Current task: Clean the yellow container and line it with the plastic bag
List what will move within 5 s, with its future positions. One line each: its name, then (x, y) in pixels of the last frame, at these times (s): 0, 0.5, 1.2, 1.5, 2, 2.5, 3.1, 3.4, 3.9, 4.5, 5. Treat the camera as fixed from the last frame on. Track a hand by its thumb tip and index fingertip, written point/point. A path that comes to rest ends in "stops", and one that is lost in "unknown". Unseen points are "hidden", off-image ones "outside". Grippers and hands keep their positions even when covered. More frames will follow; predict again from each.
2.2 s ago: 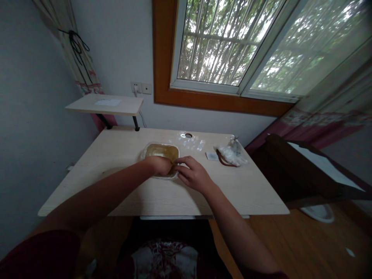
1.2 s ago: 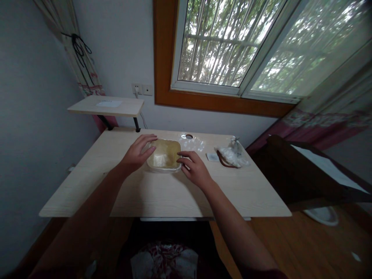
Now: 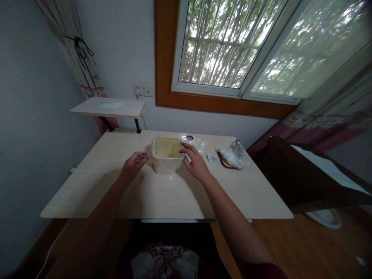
left hand: (148, 159)/(147, 155) (157, 159)/(156, 161) (153, 157)/(153, 158) (161, 154)/(155, 134) (169, 166)/(159, 141) (160, 169)/(156, 145) (158, 142)/(163, 140) (155, 144)/(164, 148) (157, 137)/(169, 144) (149, 137)/(155, 143) (157, 151)/(150, 156)
right hand: (186, 158)/(179, 153) (190, 157)/(183, 152) (192, 157)/(185, 151) (189, 158)/(183, 151) (179, 165)/(185, 145) (184, 169)/(188, 148) (184, 149)/(185, 139) (186, 149)/(181, 145) (186, 150)/(181, 147) (186, 150)/(180, 148) (182, 152)/(174, 156)

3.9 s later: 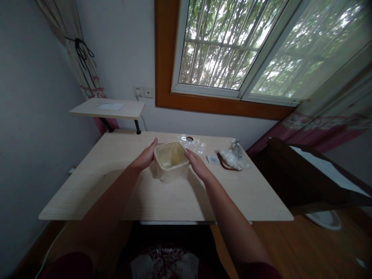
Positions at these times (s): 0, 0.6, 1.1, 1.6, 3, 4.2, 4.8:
yellow container: (171, 160) (171, 161) (167, 161) (164, 161) (168, 167) (174, 161) (172, 160)
left hand: (156, 139)/(169, 145) (148, 138)/(155, 144) (157, 153)/(149, 157) (153, 157)/(150, 155) (157, 158)/(154, 158) (173, 162)/(173, 157) (179, 177)/(171, 178)
right hand: (186, 151)/(180, 149) (186, 152)/(179, 150) (182, 154)/(174, 157) (177, 164)/(177, 151) (191, 156)/(179, 151) (186, 155)/(185, 149) (186, 155)/(184, 148)

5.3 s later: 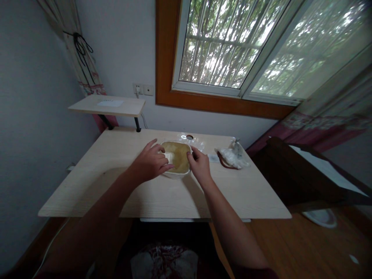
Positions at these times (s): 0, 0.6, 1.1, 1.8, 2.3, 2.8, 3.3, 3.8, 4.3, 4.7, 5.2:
brown rim ring: (226, 160) (226, 160) (226, 160) (226, 160) (226, 160) (226, 160) (222, 159) (220, 159) (222, 150) (218, 150) (217, 146)
bundle of white plastic bags: (233, 155) (233, 155) (233, 155) (233, 155) (233, 155) (233, 155) (233, 155) (232, 154) (228, 147) (225, 147) (219, 147)
left hand: (172, 166)/(166, 166) (162, 158)/(157, 148) (165, 166)/(161, 158) unknown
right hand: (188, 153)/(187, 147) (189, 150)/(187, 146) (190, 149)/(186, 146) (188, 144)/(185, 141) (178, 168)/(193, 138) (182, 169)/(190, 142) (220, 163)/(219, 158) (221, 164)/(221, 162) (224, 157)/(223, 156) stops

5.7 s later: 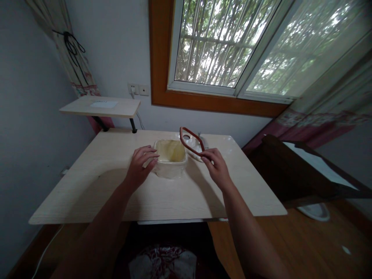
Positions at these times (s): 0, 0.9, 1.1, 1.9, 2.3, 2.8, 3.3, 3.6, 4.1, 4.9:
brown rim ring: (192, 142) (170, 150) (170, 150) (170, 151) (169, 151) (169, 151) (169, 152) (168, 152) (169, 151) (172, 149)
left hand: (156, 160)/(159, 156) (156, 162)/(158, 154) (156, 163)/(158, 155) (156, 164)/(158, 159) (155, 153)/(158, 142) (156, 152)/(159, 140) (156, 153)/(159, 141) (155, 148)/(158, 141) (154, 148)/(158, 140) (150, 150)/(149, 143)
right hand: (203, 158)/(199, 155) (184, 162)/(178, 158) (183, 163)/(179, 159) (183, 165)/(179, 161) (183, 157)/(183, 140) (181, 157)/(179, 143) (183, 156)/(181, 144) (183, 156)/(180, 144) (185, 156)/(180, 144) (193, 145)/(193, 140)

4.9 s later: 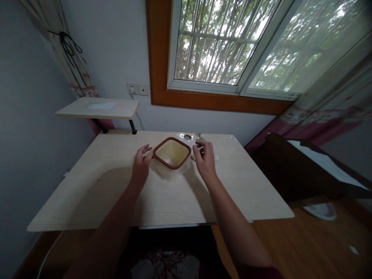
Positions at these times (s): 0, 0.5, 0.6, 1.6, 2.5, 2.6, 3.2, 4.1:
left hand: (150, 153)/(149, 145) (152, 150)/(154, 146) (153, 151)/(154, 144) (161, 165)/(159, 143) (161, 171)/(154, 143) (160, 171)/(152, 143) (157, 171)/(151, 147) (157, 172)/(150, 147)
right hand: (194, 148)/(195, 142) (182, 169)/(185, 145) (180, 170)/(185, 144) (180, 164)/(183, 142) (175, 171)/(182, 145) (175, 171)/(183, 145) (175, 172)/(183, 148) (175, 172)/(183, 148)

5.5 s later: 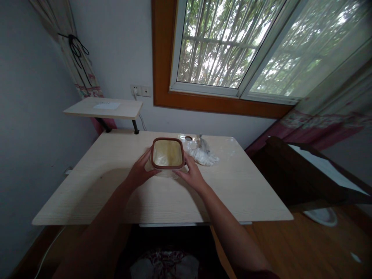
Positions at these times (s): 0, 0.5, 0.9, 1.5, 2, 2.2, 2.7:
bundle of white plastic bags: (202, 153) (202, 153) (202, 153) (207, 151) (232, 159) (235, 160) (235, 162)
right hand: (174, 171)/(180, 150) (174, 170)/(179, 150) (192, 160)/(191, 150) (198, 158)/(199, 154) (221, 162)/(223, 159) (224, 163)/(227, 159) (198, 160)/(198, 146)

